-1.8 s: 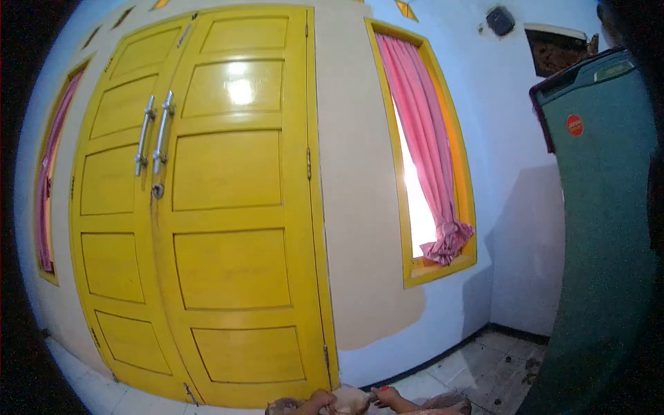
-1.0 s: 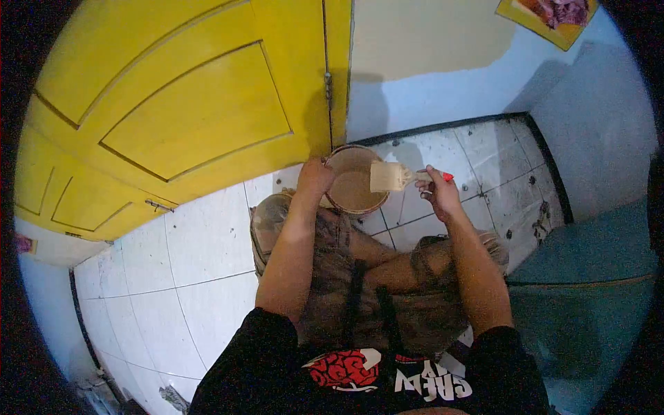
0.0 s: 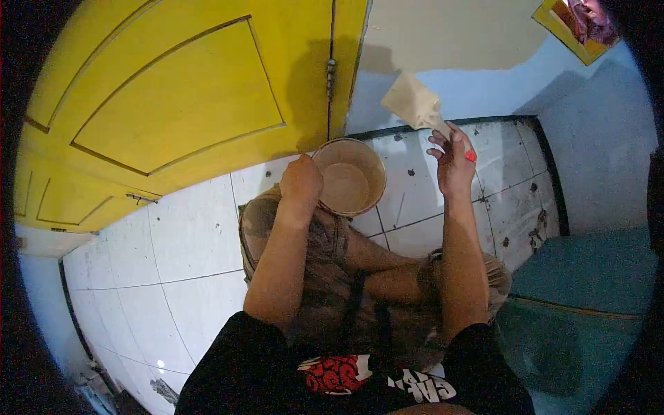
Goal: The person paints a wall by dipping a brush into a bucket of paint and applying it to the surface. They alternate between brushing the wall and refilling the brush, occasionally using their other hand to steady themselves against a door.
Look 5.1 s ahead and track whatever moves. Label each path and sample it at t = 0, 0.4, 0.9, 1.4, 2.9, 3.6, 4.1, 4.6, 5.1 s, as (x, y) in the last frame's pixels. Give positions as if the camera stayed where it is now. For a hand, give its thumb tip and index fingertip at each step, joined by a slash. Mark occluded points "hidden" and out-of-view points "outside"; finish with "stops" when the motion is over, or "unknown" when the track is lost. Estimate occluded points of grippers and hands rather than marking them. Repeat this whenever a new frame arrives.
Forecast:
paintbrush with red-tipped handle: (428, 115) (405, 106) (410, 104) (419, 108) (456, 144) (397, 118) (400, 116) (400, 112) (462, 112)
left hand: (308, 168)/(305, 167) (307, 171)/(304, 167) (306, 170)/(304, 168) (308, 166)/(306, 167) (164, 243)/(169, 240) (174, 229)/(174, 233) stops
right hand: (459, 131)/(447, 122) (432, 120)/(423, 113) (428, 119)/(425, 111) (435, 121)/(434, 114) (474, 165)/(469, 150) (418, 130)/(412, 120) (419, 129)/(414, 123) (415, 123)/(412, 115) (463, 130)/(466, 126)

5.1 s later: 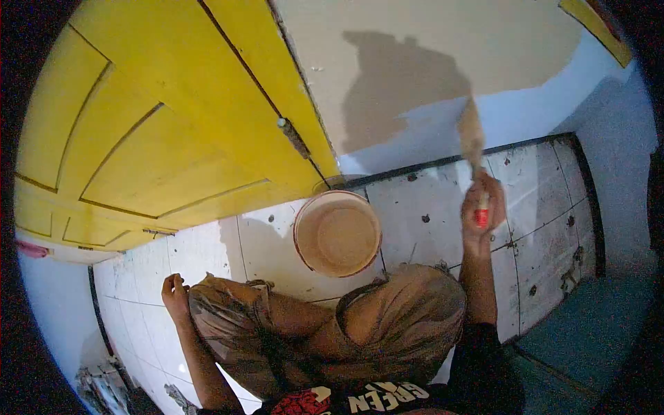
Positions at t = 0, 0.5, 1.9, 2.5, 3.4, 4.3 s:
paintbrush with red-tipped handle: (475, 156) (398, 177) (399, 186) (380, 167) (429, 163) (487, 139)
right hand: (475, 182)/(481, 173) (413, 201)/(415, 190) (421, 200)/(420, 186) (398, 187)/(400, 175) (445, 183)/(446, 178) (496, 160)/(496, 152)

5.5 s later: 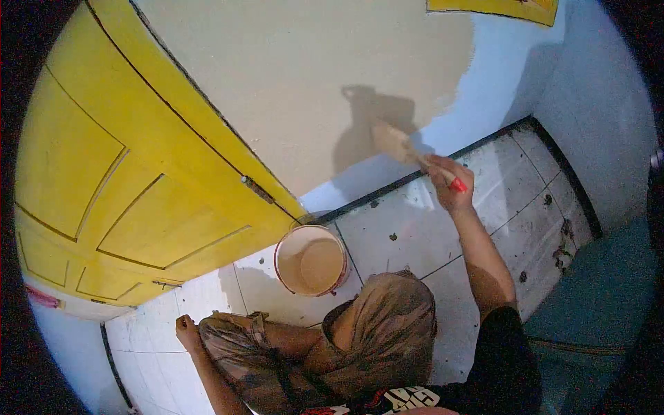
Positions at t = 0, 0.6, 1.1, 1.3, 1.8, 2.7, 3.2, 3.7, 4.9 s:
paintbrush with red-tipped handle: (413, 155) (462, 125) (470, 110) (468, 116) (496, 102) (471, 124) (445, 147) (438, 238) (325, 218)
left hand: (185, 316)/(188, 318) (186, 315)/(187, 318) (184, 317)/(186, 318) (185, 317)/(186, 318) (186, 317)/(183, 316) (187, 316)/(184, 316) (185, 316)/(182, 317) (183, 323)/(184, 320) (186, 335)/(188, 335)
right hand: (435, 167)/(432, 160) (472, 143)/(470, 133) (479, 126)/(480, 116) (487, 131)/(482, 123) (504, 115)/(502, 109) (481, 139)/(478, 135) (460, 159)/(457, 152) (455, 248)/(449, 239) (341, 230)/(341, 219)

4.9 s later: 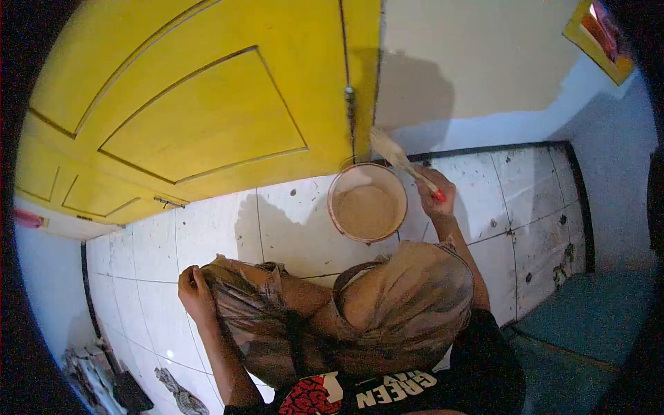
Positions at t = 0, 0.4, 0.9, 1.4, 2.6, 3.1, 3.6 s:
paintbrush with red-tipped handle: (404, 163) (403, 164) (482, 155) (425, 150) (555, 150) (551, 143) (499, 139)
right hand: (418, 179)/(419, 169) (420, 180)/(419, 169) (482, 173)/(487, 163) (435, 177)/(436, 164) (554, 160)/(554, 154) (547, 158)/(547, 151) (512, 155)/(508, 149)

